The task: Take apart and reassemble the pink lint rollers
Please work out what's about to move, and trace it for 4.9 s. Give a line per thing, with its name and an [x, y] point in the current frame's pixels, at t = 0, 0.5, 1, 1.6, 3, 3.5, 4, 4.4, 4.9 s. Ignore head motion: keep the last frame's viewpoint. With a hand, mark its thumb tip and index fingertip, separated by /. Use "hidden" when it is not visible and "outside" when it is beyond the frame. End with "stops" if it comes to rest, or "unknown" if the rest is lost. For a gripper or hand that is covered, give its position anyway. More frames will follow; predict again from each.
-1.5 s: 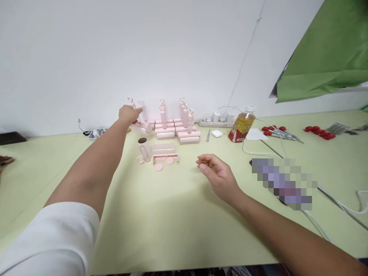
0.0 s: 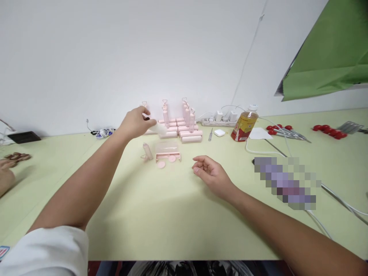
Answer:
white adhesive roll: [159, 129] [206, 159] [201, 163] [197, 169] [193, 174] [197, 173] [198, 174] [199, 172] [197, 166]
round pink end cap: [172, 159] [176, 166] [179, 172] [175, 162] [184, 163] [189, 160] [193, 159] hidden hidden
round pink end cap: [161, 164] hidden hidden hidden hidden hidden [167, 173] [170, 172] [171, 163]
left hand: [157, 123]/[151, 116] [183, 174]/[179, 161] [181, 178]/[181, 169] [177, 162]/[179, 161] [182, 176]/[174, 153] [170, 171]/[175, 156] [170, 177]/[167, 175] [177, 175]/[179, 165] [170, 162]/[171, 161]
right hand: [194, 168]/[193, 161] [204, 158]/[206, 154] [198, 162]/[202, 157] [194, 169]/[196, 162] [191, 178]/[190, 158] [193, 174]/[194, 152] [194, 173]/[193, 155] [197, 166]/[203, 158] [203, 166]/[202, 160]

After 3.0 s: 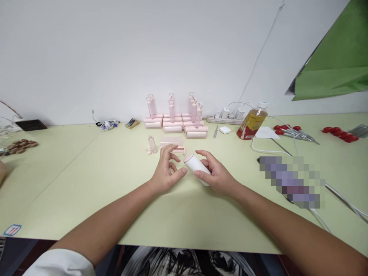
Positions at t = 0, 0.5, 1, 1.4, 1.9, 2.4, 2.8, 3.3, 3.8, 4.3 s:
white adhesive roll: [197, 169] [201, 167] [202, 168] [203, 166] [202, 160] [197, 165] [198, 167] [199, 166] [203, 159] [200, 161]
round pink end cap: [189, 157] [194, 155] [197, 154] hidden hidden hidden hidden hidden hidden hidden
round pink end cap: hidden hidden [171, 166] [174, 165] [176, 156] [182, 157] [185, 157] [188, 157] hidden hidden
pink roller frame: [174, 150] [174, 150] [174, 150] [174, 150] [174, 150] [174, 150] [174, 150] [174, 150] [174, 151] [179, 167]
left hand: [186, 169]/[179, 147] [174, 164]/[180, 150] [173, 170]/[170, 168] [181, 169]/[182, 159] [175, 155]/[175, 154] [180, 161]/[179, 148] [184, 168]/[178, 146] [183, 171]/[188, 155] [170, 157]/[170, 149] [178, 157]/[169, 154]
right hand: [195, 172]/[195, 153] [197, 168]/[199, 147] [198, 167]/[197, 150] [201, 161]/[207, 153] [208, 161]/[207, 155] [201, 170]/[196, 160] [200, 169]/[194, 158] [200, 167]/[195, 157] [205, 156]/[202, 151] [201, 161]/[202, 147]

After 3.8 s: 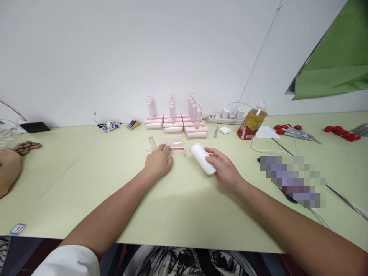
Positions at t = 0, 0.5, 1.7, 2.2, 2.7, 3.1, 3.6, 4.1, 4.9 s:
white adhesive roll: [203, 159] [200, 161] [195, 175] [197, 173] [199, 174] [200, 175] [199, 174] [198, 171] [202, 167]
pink roller frame: [174, 151] [180, 167] [186, 186] [193, 187] [198, 188] [196, 184] [195, 185] [197, 186] [201, 182]
left hand: [171, 157]/[170, 150] [178, 157]/[170, 155] [186, 163]/[177, 164] [188, 176]/[185, 166] [186, 179]/[190, 170] [189, 167]/[187, 167] [192, 166]/[189, 174] [191, 165]/[188, 172] [191, 170]/[190, 159]
right hand: [205, 156]/[202, 151] [201, 161]/[202, 147] [194, 173]/[190, 158] [197, 184]/[188, 159] [199, 184]/[188, 169] [204, 183]/[187, 165] [203, 182]/[185, 164] [196, 177]/[187, 162] [199, 164]/[194, 152]

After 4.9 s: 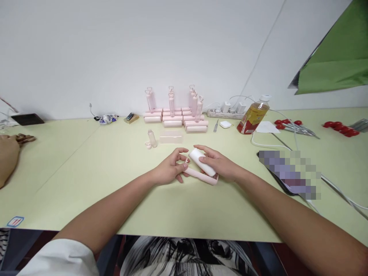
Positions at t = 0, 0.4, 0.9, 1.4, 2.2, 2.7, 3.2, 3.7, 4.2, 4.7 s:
white adhesive roll: [202, 162] [202, 162] [200, 164] [198, 165] [199, 159] [196, 160] [197, 158] [202, 151] [204, 149] [205, 150]
pink roller frame: [201, 176] [199, 175] [199, 175] [194, 173] [195, 165] [192, 167] [193, 166] [198, 159] [200, 156] [203, 157]
translucent pink roller cover: [171, 136] [171, 136] [171, 136] [171, 136] [171, 136] [171, 136] [171, 136] [172, 137] [175, 144] [175, 144]
left hand: [191, 164]/[189, 153] [189, 160]/[187, 153] [188, 160]/[188, 155] [188, 157]/[183, 163] [190, 164]/[188, 153] [192, 164]/[191, 156] [191, 165]/[187, 148] [178, 152]/[178, 138] [162, 140]/[159, 131] [157, 141]/[153, 144]
right hand: [198, 158]/[194, 146] [197, 159]/[194, 150] [197, 167]/[190, 152] [196, 175]/[186, 158] [197, 166]/[190, 150] [195, 169]/[187, 152] [196, 166]/[191, 150] [199, 154]/[200, 145] [201, 151]/[200, 145] [204, 153]/[205, 145]

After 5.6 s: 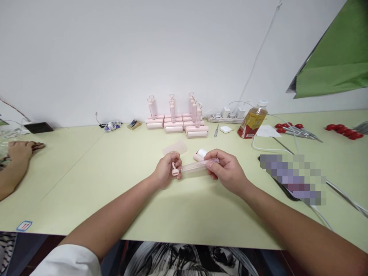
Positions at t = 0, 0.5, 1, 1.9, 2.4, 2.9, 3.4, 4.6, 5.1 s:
white adhesive roll: [204, 154] [204, 154] [204, 154] [204, 154] [204, 154] [204, 154] [204, 154] [212, 156] [211, 157]
clear pink roller handle: [199, 166] [195, 166] [197, 160] [199, 168] [197, 170] [198, 176] [192, 183] [192, 165] [191, 165]
pink heart-shaped handle cap: [175, 170] [173, 163] [178, 157] [182, 165] [182, 168] [184, 175] hidden hidden hidden
left hand: [179, 156]/[178, 158] [173, 154]/[169, 154] [179, 159]/[178, 155] [187, 165]/[190, 166] [188, 174]/[182, 173] [190, 183]/[182, 182] [194, 190]/[189, 179] [189, 173]/[192, 165] [189, 172]/[193, 165]
right hand: [205, 162]/[205, 162] [201, 170]/[204, 167] [202, 165]/[207, 164] [200, 174]/[192, 169] [198, 177]/[192, 172] [199, 183]/[194, 179] [187, 189]/[185, 183] [211, 154]/[208, 150] [210, 154]/[206, 151]

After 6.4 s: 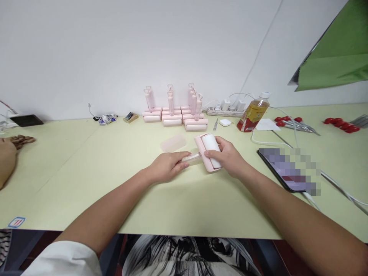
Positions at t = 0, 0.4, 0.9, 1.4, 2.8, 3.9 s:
white adhesive roll: [213, 151] [197, 123] [197, 139] [189, 147] [188, 152] [192, 147]
pink roller frame: [204, 154] [196, 132] [200, 146] [194, 153] [193, 156] [194, 154]
clear pink roller handle: [190, 158] [188, 150] [207, 167] [207, 173] [207, 175] [207, 172]
pink heart-shaped handle cap: hidden [183, 172] [215, 187] [221, 191] [223, 192] [220, 190]
translucent pink roller cover: [173, 143] [173, 143] [174, 142] [182, 138] [183, 146] [191, 144]
left hand: [188, 164]/[192, 155] [189, 156]/[192, 148] [171, 149]/[168, 136] [175, 144]/[179, 138] [163, 139]/[166, 132] [191, 168]/[190, 143]
right hand: [204, 152]/[205, 144] [202, 153]/[196, 146] [198, 153]/[196, 158] [194, 160]/[193, 165] [193, 163]/[193, 168] [194, 158]/[193, 164]

